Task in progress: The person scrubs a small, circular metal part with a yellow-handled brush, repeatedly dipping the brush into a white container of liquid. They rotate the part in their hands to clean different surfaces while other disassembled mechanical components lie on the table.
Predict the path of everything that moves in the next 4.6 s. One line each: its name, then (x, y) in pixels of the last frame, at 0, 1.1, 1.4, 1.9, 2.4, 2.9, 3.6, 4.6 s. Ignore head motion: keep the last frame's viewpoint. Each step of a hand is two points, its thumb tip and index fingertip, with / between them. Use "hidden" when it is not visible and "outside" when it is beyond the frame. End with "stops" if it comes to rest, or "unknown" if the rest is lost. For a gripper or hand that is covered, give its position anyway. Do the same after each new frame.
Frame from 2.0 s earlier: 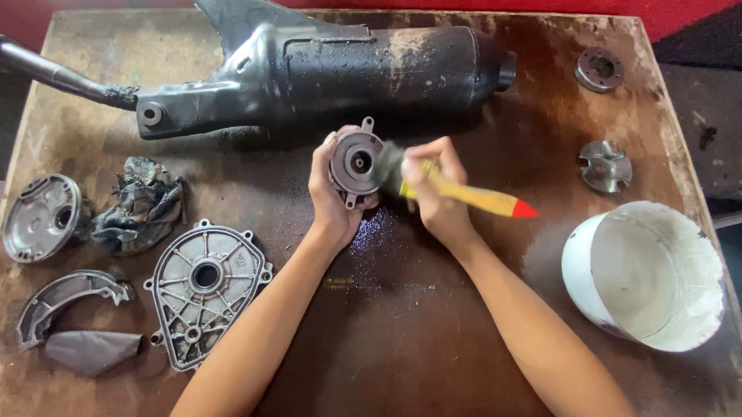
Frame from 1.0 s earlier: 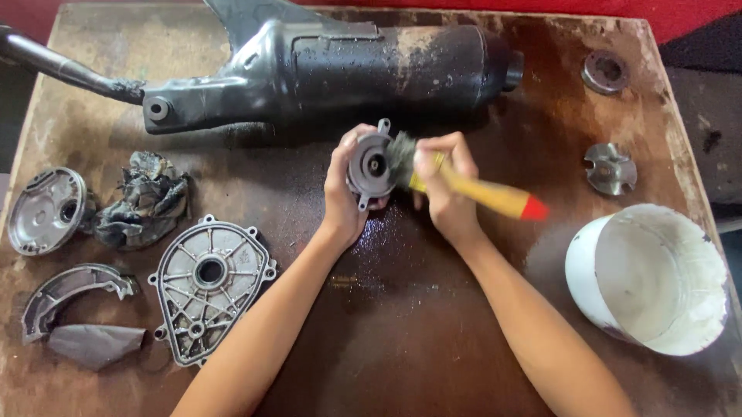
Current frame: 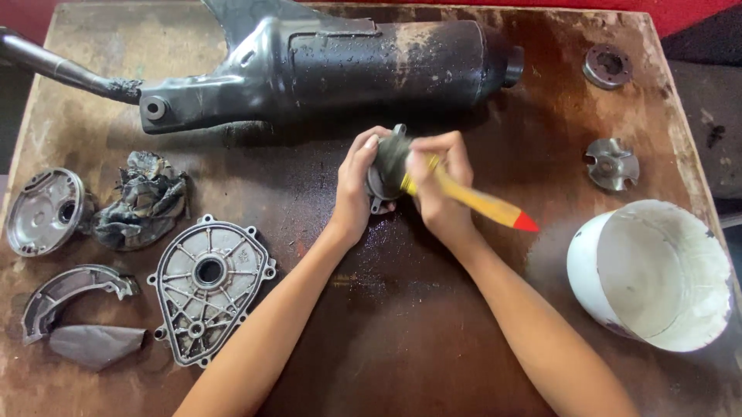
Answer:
small round metal cover with two tabs: (384, 171) (366, 165) (366, 162) (368, 161) (372, 162) (368, 172) (368, 163) (374, 159)
yellow-handled brush with red tip: (456, 189) (463, 189) (470, 179) (471, 179) (475, 183) (649, 244) (735, 238) (445, 175)
left hand: (368, 141)/(392, 137) (336, 142)/(364, 130) (337, 136)/(369, 132) (339, 137)/(369, 127) (344, 135)/(376, 131) (344, 146)/(368, 137) (342, 138)/(368, 126) (350, 139)/(376, 129)
right hand: (412, 163)/(415, 157) (419, 166)/(420, 161) (416, 163)/(418, 160) (415, 163)/(419, 160) (412, 172)/(415, 168) (579, 228)/(583, 219) (641, 196)/(644, 194) (381, 185)/(385, 181)

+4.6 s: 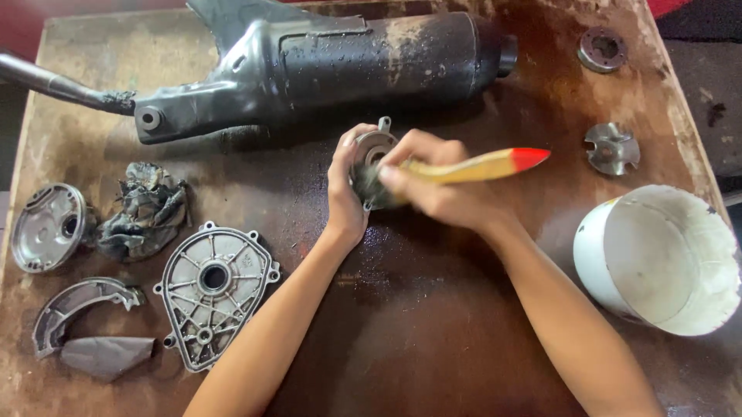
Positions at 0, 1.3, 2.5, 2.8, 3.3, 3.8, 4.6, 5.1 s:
yellow-handled brush with red tip: (446, 173) (465, 195) (469, 182) (467, 183) (473, 181) (467, 182) (471, 185) (466, 189)
right hand: (382, 186)/(386, 182) (434, 154)/(434, 151) (407, 176)/(413, 173) (413, 168)/(415, 164) (426, 164)/(426, 159) (422, 158)/(422, 157) (435, 148)/(440, 146) (426, 158)/(431, 149)

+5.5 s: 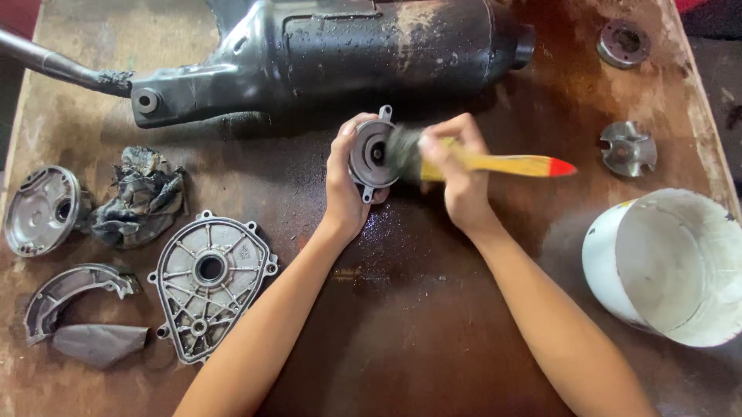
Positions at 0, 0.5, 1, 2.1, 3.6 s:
yellow-handled brush with red tip: (478, 162) (477, 163) (459, 180) (475, 163) (487, 163)
left hand: (345, 127)/(372, 118) (348, 127)/(377, 119) (345, 129)/(371, 118) (362, 130)/(388, 121) (351, 131)/(377, 121)
right hand: (415, 159)/(420, 155) (414, 161)/(420, 153) (397, 182)/(403, 180) (433, 137)/(438, 135) (441, 137)/(449, 136)

